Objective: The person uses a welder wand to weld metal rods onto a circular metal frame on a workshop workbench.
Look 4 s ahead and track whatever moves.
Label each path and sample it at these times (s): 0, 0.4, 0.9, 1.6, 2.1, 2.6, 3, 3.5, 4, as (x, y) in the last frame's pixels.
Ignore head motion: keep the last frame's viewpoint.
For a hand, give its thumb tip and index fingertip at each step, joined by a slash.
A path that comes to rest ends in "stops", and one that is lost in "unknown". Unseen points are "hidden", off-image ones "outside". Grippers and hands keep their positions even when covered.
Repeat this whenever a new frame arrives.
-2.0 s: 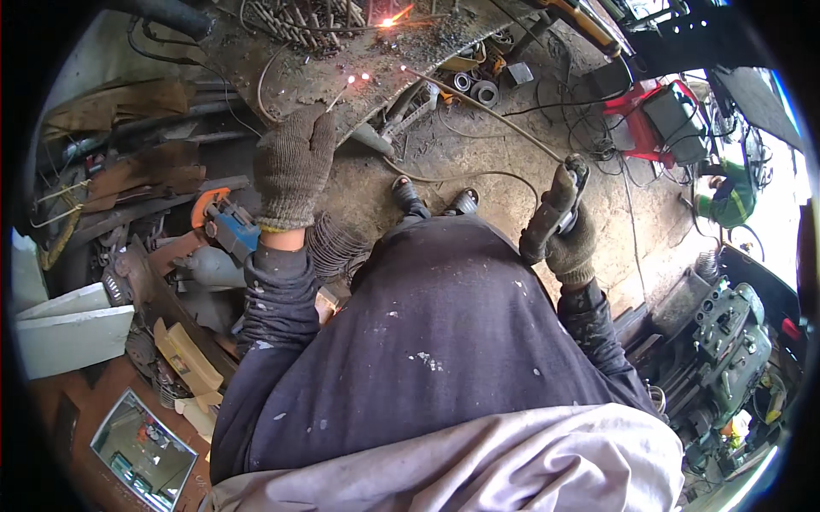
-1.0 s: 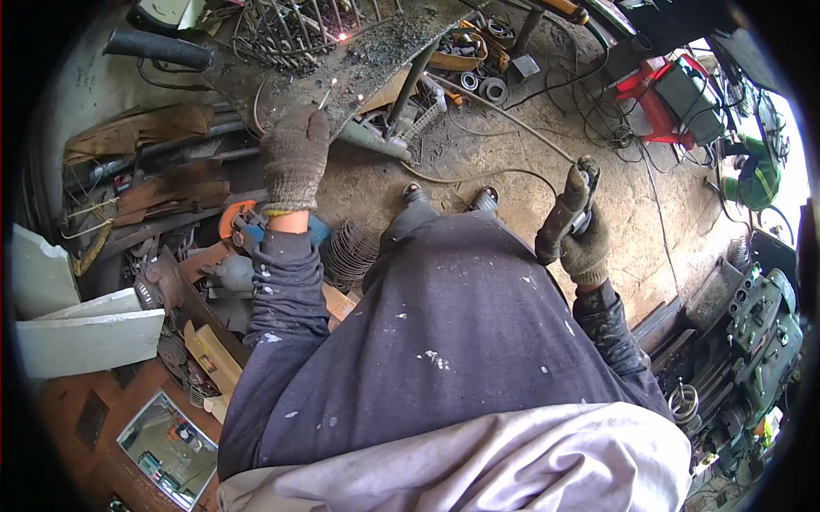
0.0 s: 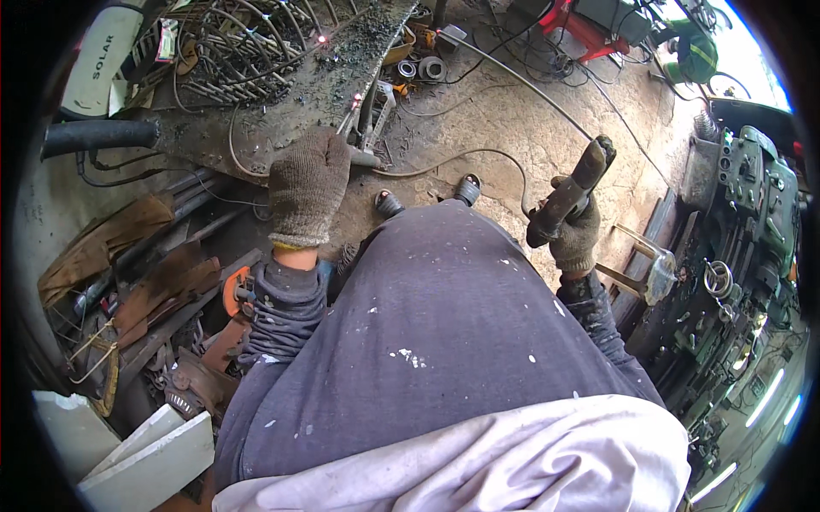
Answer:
welding electrode holder with rod: (574, 188) (583, 174) (588, 182) (588, 190) (570, 170) (532, 192) (513, 224) (510, 218) (513, 217)
short thin metal rod: (347, 118) (340, 120) (341, 118) (312, 123) (314, 122) (304, 105) (306, 103) (308, 72) (311, 67)
left hand: (340, 137)/(332, 144) (337, 137)/(329, 142) (340, 136)/(331, 140) (315, 138)/(306, 136) (316, 142)/(302, 137) (298, 125)/(291, 117) (299, 127)/(294, 120) (306, 94)/(298, 86) (308, 92)/(303, 82)
right hand: (537, 204)/(557, 181) (554, 192)/(567, 170) (559, 201)/(575, 177) (560, 206)/(574, 182) (543, 189)/(551, 161) (507, 199)/(520, 171) (512, 210)/(509, 197) (512, 199)/(503, 191) (512, 199)/(506, 184)

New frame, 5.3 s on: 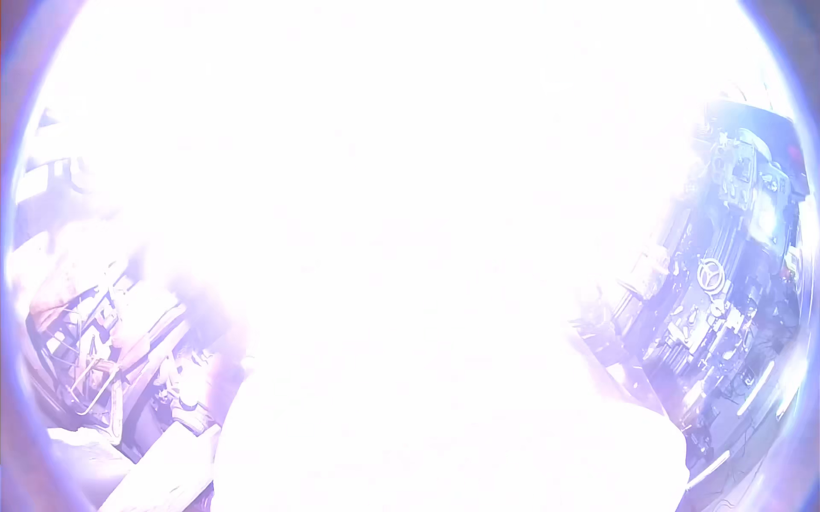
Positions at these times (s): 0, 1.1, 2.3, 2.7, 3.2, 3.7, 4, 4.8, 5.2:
welding electrode holder with rod: hidden (538, 223) (556, 228) (537, 223) (556, 232) (546, 224) stops
left hand: (338, 163)/(331, 156) (344, 141)/(336, 128) (343, 141)/(339, 129) (342, 143)/(336, 135) (340, 145)/(336, 145) (347, 139)/(340, 127) (348, 142)/(340, 128) (335, 156)/(335, 142) (348, 138)/(343, 129)
right hand: (517, 224)/(539, 198) (527, 212)/(540, 190) (538, 216)/(552, 193) (522, 214)/(539, 188) (531, 217)/(543, 188) (534, 209)/(543, 191) (529, 210)/(540, 191) (518, 226)/(536, 198) (524, 214)/(542, 190)

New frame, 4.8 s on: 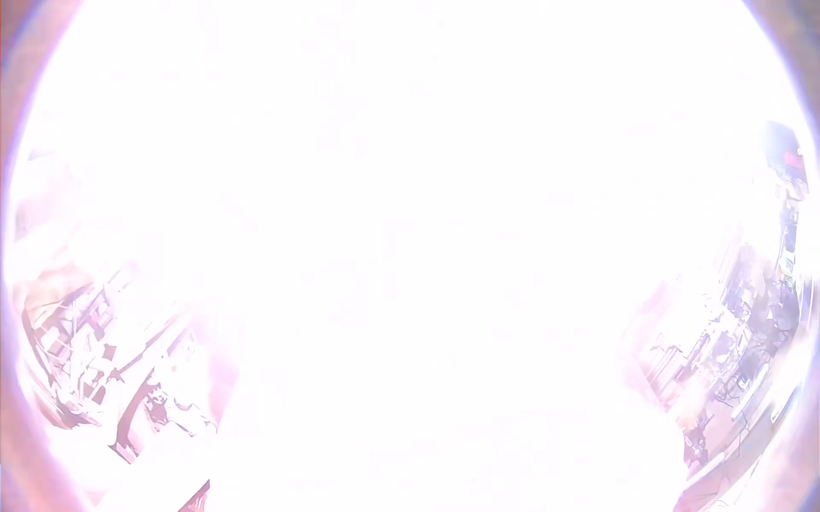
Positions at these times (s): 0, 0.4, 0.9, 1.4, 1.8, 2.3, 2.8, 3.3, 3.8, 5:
left hand: (335, 159)/(335, 145) (349, 142)/(344, 132) (350, 144)/(342, 131) (350, 152)/(342, 137) (347, 144)/(343, 131) stops
right hand: (515, 230)/(533, 203) (522, 218)/(539, 194) (524, 212)/(536, 192) (512, 224)/(531, 198) (514, 222)/(540, 196) (524, 214)/(537, 193) (534, 210)/(534, 193) (530, 216)/(544, 194) stops

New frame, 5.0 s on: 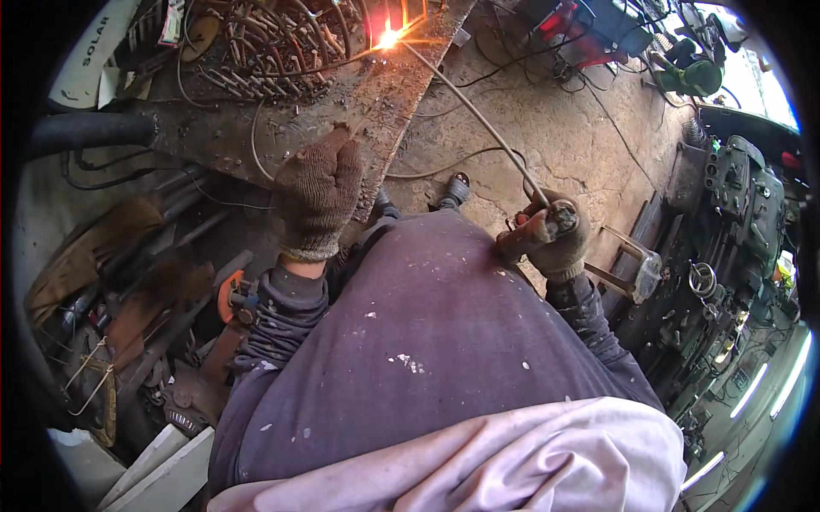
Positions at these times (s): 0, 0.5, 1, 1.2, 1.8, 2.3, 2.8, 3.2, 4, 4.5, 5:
welding electrode holder with rod: (545, 227) (534, 222) (565, 196) (558, 203) (539, 221) (531, 219) (534, 220) (567, 213) (535, 217) (536, 216) (556, 220)
right hand: (521, 217)/(537, 195) (526, 210)/(533, 195) (524, 210)/(532, 187) (516, 213)/(533, 191) (534, 210)/(530, 193) (532, 209)/(525, 194) (523, 215)/(530, 192) (524, 216)/(538, 189) (536, 205)/(527, 193) (513, 226)/(525, 190) (520, 216)/(525, 199)

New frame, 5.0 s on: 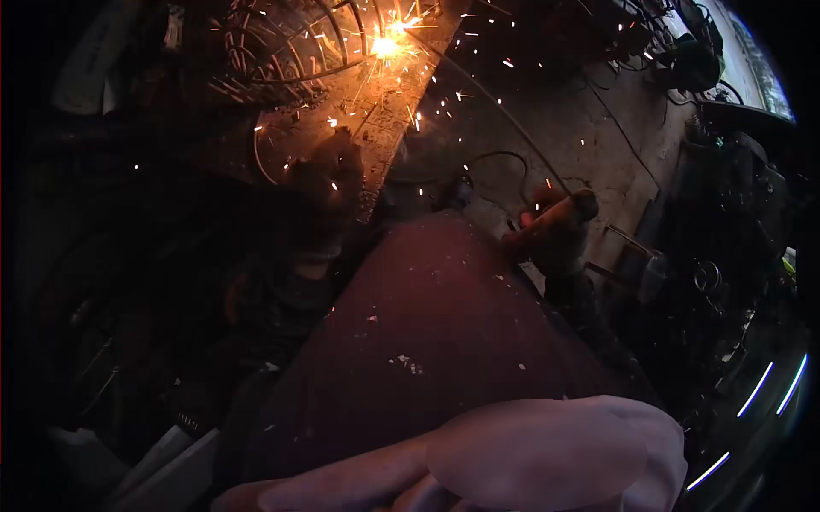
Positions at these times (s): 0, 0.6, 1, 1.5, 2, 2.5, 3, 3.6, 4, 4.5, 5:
welding electrode holder with rod: (556, 220) (541, 202) (527, 200) (528, 201) (523, 202) (534, 200) (543, 198) (541, 205) (548, 208) (542, 219) (534, 219)
short thin metal rod: (364, 122) (352, 135) (345, 134) (343, 134) (347, 133) (349, 134) (350, 134) (340, 139) (346, 137) stops
left hand: (350, 159)/(347, 137) (341, 151)/(339, 141) (337, 151)/(330, 141) (339, 156)/(327, 144) (339, 156)/(333, 143) (340, 160)/(332, 150) (332, 153)/(320, 143) (317, 152)/(316, 142) (321, 154)/(318, 141) (327, 155)/(322, 141) (334, 154)/(324, 142)
right hand: (520, 217)/(524, 200) (519, 207)/(527, 184) (508, 209)/(523, 179) (510, 207)/(523, 179) (508, 206)/(520, 176) (506, 215)/(517, 186) (515, 202)/(529, 178) (512, 206)/(526, 182) (516, 208)/(532, 186) (531, 208)/(527, 194) (531, 209)/(527, 192)

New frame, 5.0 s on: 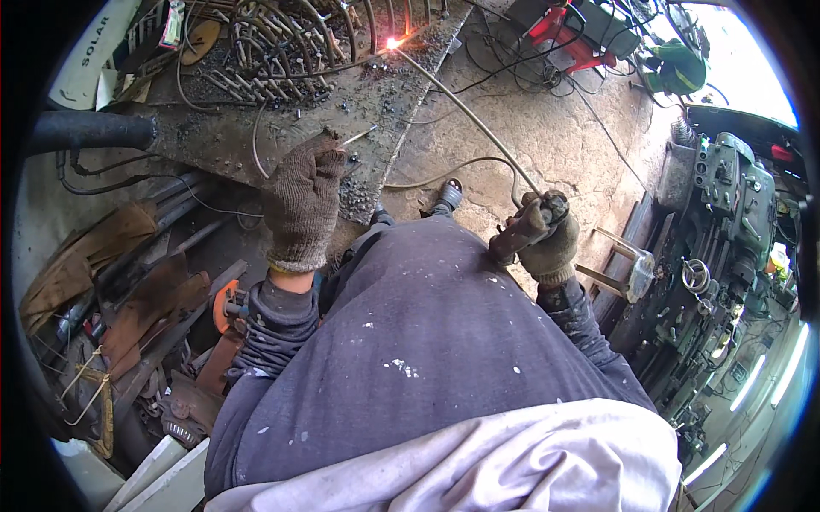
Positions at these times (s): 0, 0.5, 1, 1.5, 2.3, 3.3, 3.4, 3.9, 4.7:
welding electrode holder with rod: (532, 223) (527, 223) (529, 222) (554, 226) (528, 219) (522, 215) (524, 213) (524, 210) (524, 204)
right hand: (529, 212)/(525, 196) (528, 210)/(518, 195) (507, 224)/(521, 195) (512, 222)/(526, 201) (519, 211)/(522, 195) (526, 200)/(517, 193) (526, 199)/(517, 191) (525, 201)/(522, 188) (507, 213)/(526, 181)

